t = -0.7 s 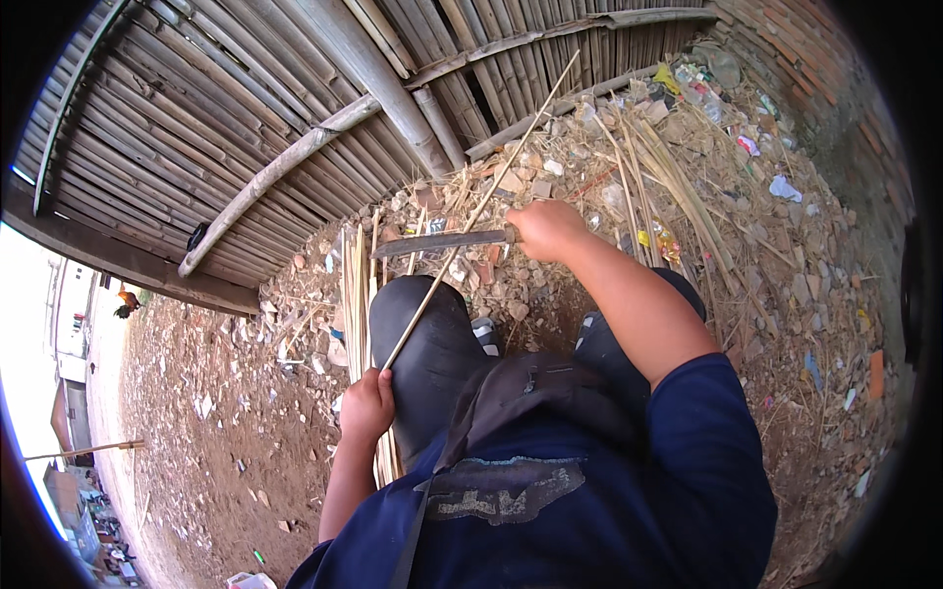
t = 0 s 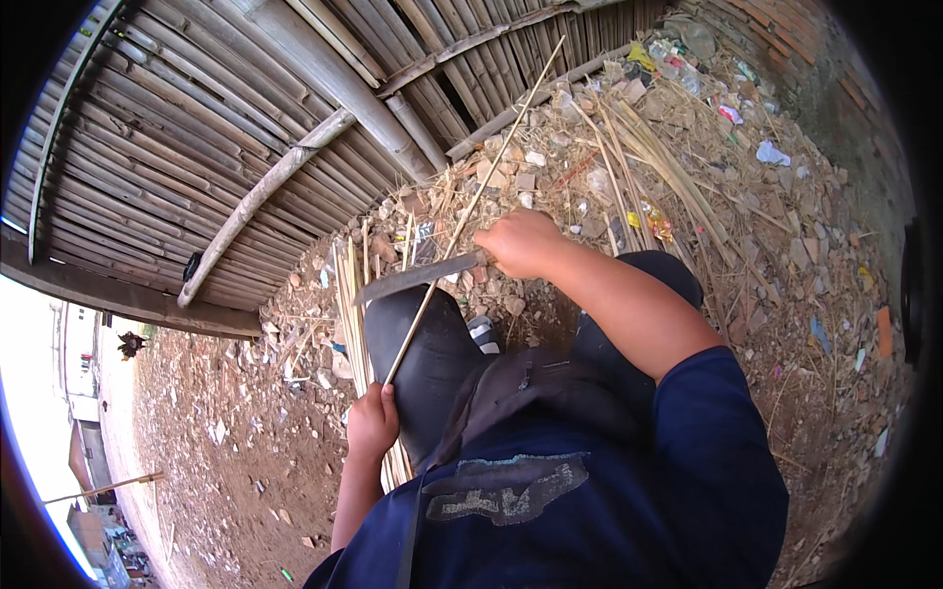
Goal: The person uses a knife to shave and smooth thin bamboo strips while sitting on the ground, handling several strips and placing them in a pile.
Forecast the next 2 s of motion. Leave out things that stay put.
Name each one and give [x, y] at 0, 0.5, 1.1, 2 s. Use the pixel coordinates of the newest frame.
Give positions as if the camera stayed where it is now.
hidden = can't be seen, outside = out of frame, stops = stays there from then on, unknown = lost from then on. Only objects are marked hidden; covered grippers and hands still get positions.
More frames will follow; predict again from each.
long-bladed knife: [427, 274] [418, 298] [429, 274] [422, 288]

